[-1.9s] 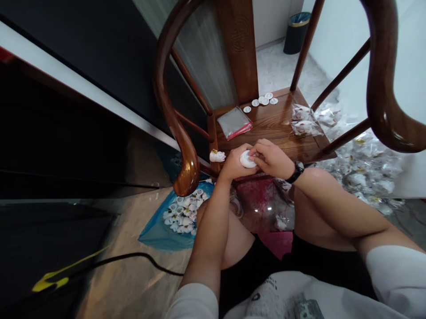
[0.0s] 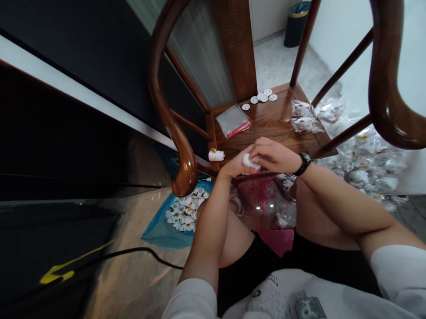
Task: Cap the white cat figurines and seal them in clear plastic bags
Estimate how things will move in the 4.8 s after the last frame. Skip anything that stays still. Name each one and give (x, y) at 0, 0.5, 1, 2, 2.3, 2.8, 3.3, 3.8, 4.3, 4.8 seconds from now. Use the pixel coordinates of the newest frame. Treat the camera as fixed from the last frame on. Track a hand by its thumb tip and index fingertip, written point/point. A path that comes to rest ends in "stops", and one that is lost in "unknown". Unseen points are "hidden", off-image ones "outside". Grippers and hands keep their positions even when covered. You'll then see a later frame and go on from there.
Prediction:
white cat figurine: (250, 161) (259, 164) (259, 166) (258, 163) (247, 152) (263, 148) (280, 151) (276, 156) (272, 152) (267, 153)
clear plastic bag: hidden (230, 120) (231, 120) (240, 118) (256, 133) (258, 137) (257, 142) (259, 145) (263, 144) (265, 147)
left hand: (258, 172)/(259, 160) (269, 176)/(266, 161) (268, 177)/(268, 162) (269, 173)/(267, 157) (259, 161)/(252, 148) (274, 162)/(265, 133) (262, 153)/(265, 149) (261, 151)/(262, 151) (262, 147)/(264, 148) (260, 144)/(264, 144)
right hand: (253, 159)/(251, 161) (235, 134)/(232, 126) (234, 130)/(234, 122) (248, 126)/(242, 117) (262, 148)/(255, 141) (267, 157)/(266, 134) (281, 154)/(284, 147) (277, 161)/(278, 151) (269, 159)/(274, 149) (265, 160)/(273, 150)

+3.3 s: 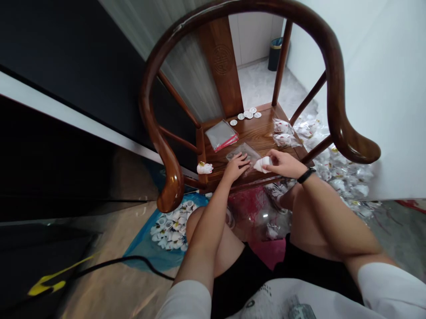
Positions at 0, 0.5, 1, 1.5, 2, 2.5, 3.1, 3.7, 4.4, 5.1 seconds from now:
white cat figurine: (263, 164) (260, 169) (256, 165) (252, 166) (250, 164) (247, 163) (246, 158) (245, 155) (242, 158) (241, 157)
clear plastic bag: (243, 155) (245, 158) (248, 157) (249, 161) (242, 159) (245, 159) (246, 157) (246, 160) (242, 160) (241, 160)
left hand: (248, 166)/(251, 161) (247, 164)/(249, 163) (247, 161)/(249, 161) (246, 157)/(249, 158) (249, 164)/(252, 158) (248, 166)/(250, 152) (243, 164)/(246, 151) (244, 158)/(245, 151) (238, 172)/(235, 152) (234, 174)/(234, 154)
right hand: (263, 167)/(267, 160) (261, 173)/(262, 164) (254, 172)/(258, 162) (251, 173)/(257, 163) (250, 175)/(253, 168) (252, 183)/(252, 174) (249, 185)/(250, 176) (250, 188)/(252, 181) (241, 177)/(240, 176) (238, 178)/(238, 176)

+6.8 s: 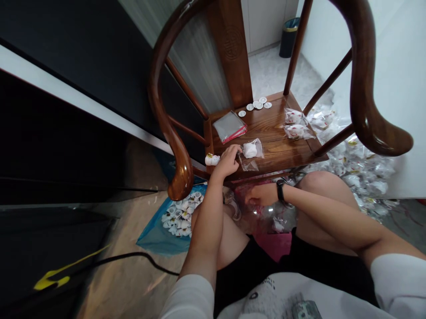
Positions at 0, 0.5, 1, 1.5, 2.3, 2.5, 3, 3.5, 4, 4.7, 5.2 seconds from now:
white cat figurine: (250, 150) (252, 149) (252, 150) (254, 151) (251, 145) (252, 144) (251, 133) (253, 135) (252, 133) (252, 134) (246, 140)
clear plastic bag: (250, 154) (253, 150) (251, 144) (252, 144) (250, 144) (251, 145) (249, 134) (250, 136) (251, 135) (251, 135) (245, 139)
left hand: (235, 162)/(243, 150) (247, 157)/(247, 157) (239, 142)/(233, 145) (235, 140)/(234, 145) (234, 139)/(232, 149) (237, 141)/(230, 151) (237, 143)/(227, 139) (236, 143)/(229, 137) (238, 144)/(235, 145) (239, 144)/(241, 148) (246, 147)/(241, 138)

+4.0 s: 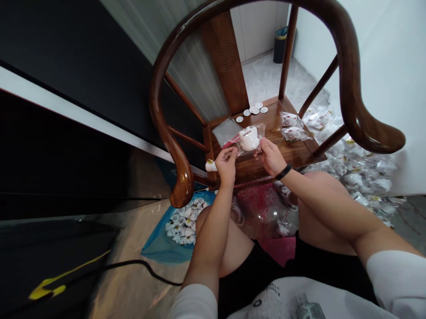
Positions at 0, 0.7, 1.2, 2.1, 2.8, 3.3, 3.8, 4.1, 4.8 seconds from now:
white cat figurine: (250, 138) (249, 139) (244, 144) (285, 142) (285, 142) (293, 140) stops
white cat figurine: (212, 166) (212, 166) (212, 166) hidden (219, 159) (225, 151) (227, 146) (224, 152) (227, 156)
clear plastic bag: (248, 140) (248, 140) (243, 144) (284, 142) (285, 142) (293, 140) stops
round white cap: (240, 119) (240, 119) (240, 119) (240, 119) (240, 119) (240, 119) (239, 118) (238, 123) (236, 143)
left hand: (236, 149)/(233, 150) (237, 149)/(240, 153) (243, 151)/(239, 143) (228, 162)/(220, 151) (223, 167)/(220, 153) (224, 145)/(221, 145) (224, 146)/(226, 142) (233, 152)/(227, 141) (243, 158)/(234, 148)
right hand: (263, 139)/(261, 150) (265, 137)/(261, 147) (257, 139)/(258, 145) (286, 144)/(282, 135) (275, 145)/(273, 135) (244, 140)/(244, 133) (235, 124)/(238, 123) (246, 119)/(247, 118) (242, 146)/(241, 145)

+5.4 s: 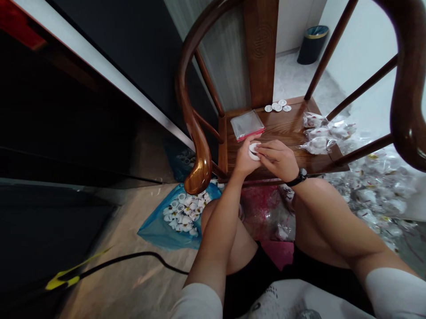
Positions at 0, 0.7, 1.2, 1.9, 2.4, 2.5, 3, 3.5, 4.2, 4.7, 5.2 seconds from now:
white cat figurine: (254, 151) (256, 152) (261, 157) (261, 159) (258, 162) (257, 160) (256, 155) (257, 150) (242, 151) stops
round white cap: (255, 150) (256, 152) (263, 156) (263, 159) (260, 162) (259, 160) hidden hidden hidden hidden hidden
left hand: (266, 156)/(261, 137) (263, 157)/(261, 136) (263, 159)/(269, 139) (266, 165)/(266, 137) (267, 174)/(257, 138) (267, 171)/(253, 136) (267, 165)/(253, 134) (260, 154)/(258, 145) (234, 143)/(238, 151) (238, 143)/(241, 151) (237, 143)/(240, 152)
right hand: (260, 155)/(252, 152) (259, 157)/(257, 156) (262, 158)/(267, 159) (263, 160)/(265, 160) (258, 169)/(257, 157) (258, 171)/(255, 157) (260, 163)/(254, 146) (262, 151)/(258, 143) (252, 140)/(250, 134) (248, 136)/(247, 131) (256, 128)/(254, 116)

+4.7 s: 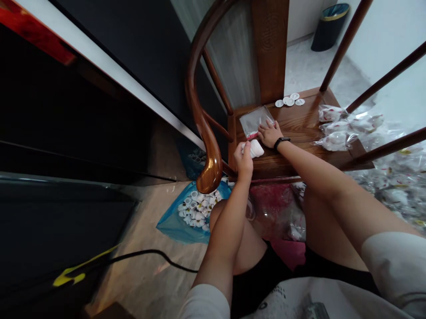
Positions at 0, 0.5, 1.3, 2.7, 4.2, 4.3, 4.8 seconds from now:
white cat figurine: (255, 149) (254, 149) (276, 156) (288, 159) (277, 150) stops
clear plastic bag: (256, 122) (262, 120) (279, 155) (283, 158) (279, 152) (278, 152) (275, 154)
left hand: (248, 141)/(250, 149) (247, 142)/(250, 150) (273, 142)/(271, 151) (286, 158)/(289, 155) (275, 162)/(273, 142) (273, 165)/(271, 142) (267, 168)/(268, 143)
right hand: (258, 133)/(257, 128) (266, 125)/(264, 113) (281, 168)/(279, 140) (285, 167)/(289, 156) (280, 174)/(278, 171) (279, 172)/(275, 170) (272, 171)/(271, 170)

